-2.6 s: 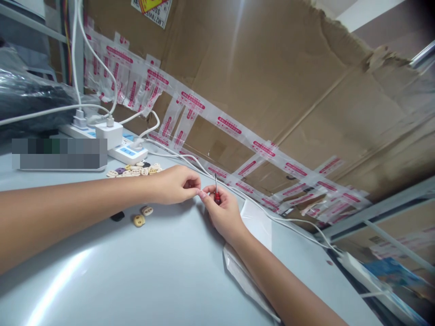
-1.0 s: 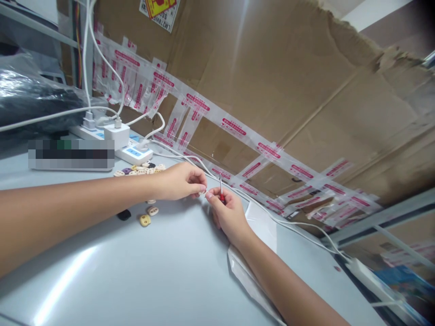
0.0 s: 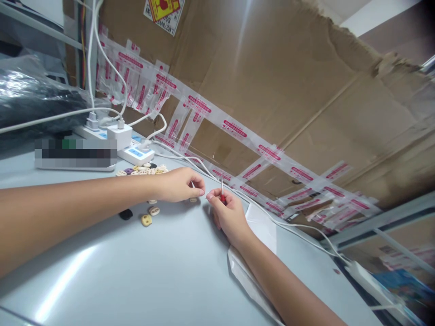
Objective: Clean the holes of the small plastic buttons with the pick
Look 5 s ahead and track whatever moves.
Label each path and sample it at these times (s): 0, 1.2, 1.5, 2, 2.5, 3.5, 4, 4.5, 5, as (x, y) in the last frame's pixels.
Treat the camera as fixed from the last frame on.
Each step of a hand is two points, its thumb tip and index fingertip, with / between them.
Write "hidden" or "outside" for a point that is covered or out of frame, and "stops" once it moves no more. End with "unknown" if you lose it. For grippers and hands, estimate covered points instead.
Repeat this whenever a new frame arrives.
left hand: (202, 196)/(201, 198) (202, 198)/(203, 195) (195, 201)/(195, 201) (203, 193)/(204, 191) (206, 195)/(205, 192) (210, 193)/(207, 190) (208, 193)/(207, 192) (208, 192)/(210, 190) (204, 191)/(210, 191)

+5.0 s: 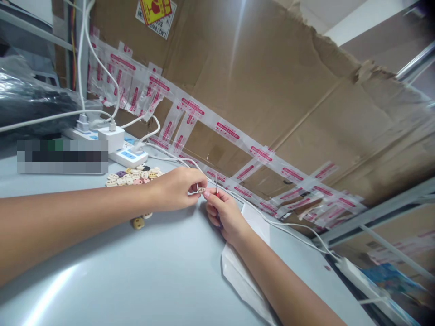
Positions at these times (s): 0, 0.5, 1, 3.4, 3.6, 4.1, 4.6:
pick with red and clear handle: (217, 193) (218, 193) (217, 196) (213, 195) (211, 199) (207, 205) (212, 201)
left hand: (198, 193)/(203, 193) (201, 193)/(205, 197) (201, 195)/(201, 201) (192, 199)/(198, 198) (192, 200)/(197, 201) (193, 209)/(198, 210) (192, 208)/(199, 210)
right hand: (203, 191)/(205, 196) (203, 192)/(205, 196) (203, 193)/(205, 198) (207, 195)/(206, 202) (206, 197)/(206, 198) (209, 198)/(206, 198) (207, 202)/(205, 196)

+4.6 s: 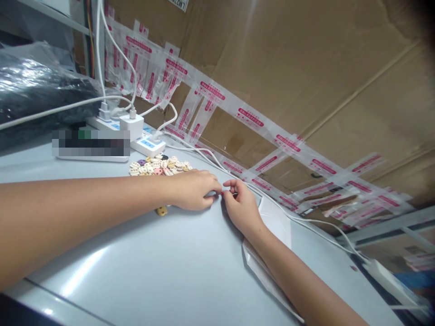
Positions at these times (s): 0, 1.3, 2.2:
pick with red and clear handle: (232, 191) (222, 206) (222, 206)
white paper sheet: (273, 244) (266, 240) (286, 230)
right hand: (226, 192)/(224, 186) (256, 277)/(257, 296) (300, 248)/(293, 251)

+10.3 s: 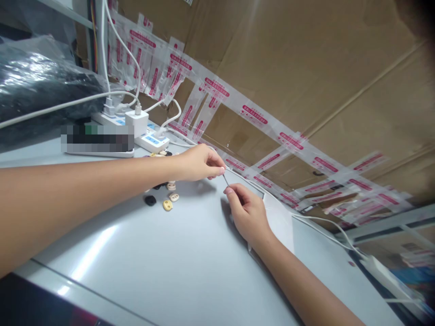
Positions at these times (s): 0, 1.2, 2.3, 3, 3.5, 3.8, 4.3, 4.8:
pick with red and clear handle: (230, 188) (232, 195) (245, 191) stops
small white plastic button: (224, 169) hidden (230, 187) stops
left hand: (224, 175)/(224, 175) (220, 175)/(213, 183) (227, 187)/(230, 192) (227, 189)/(225, 191) stops

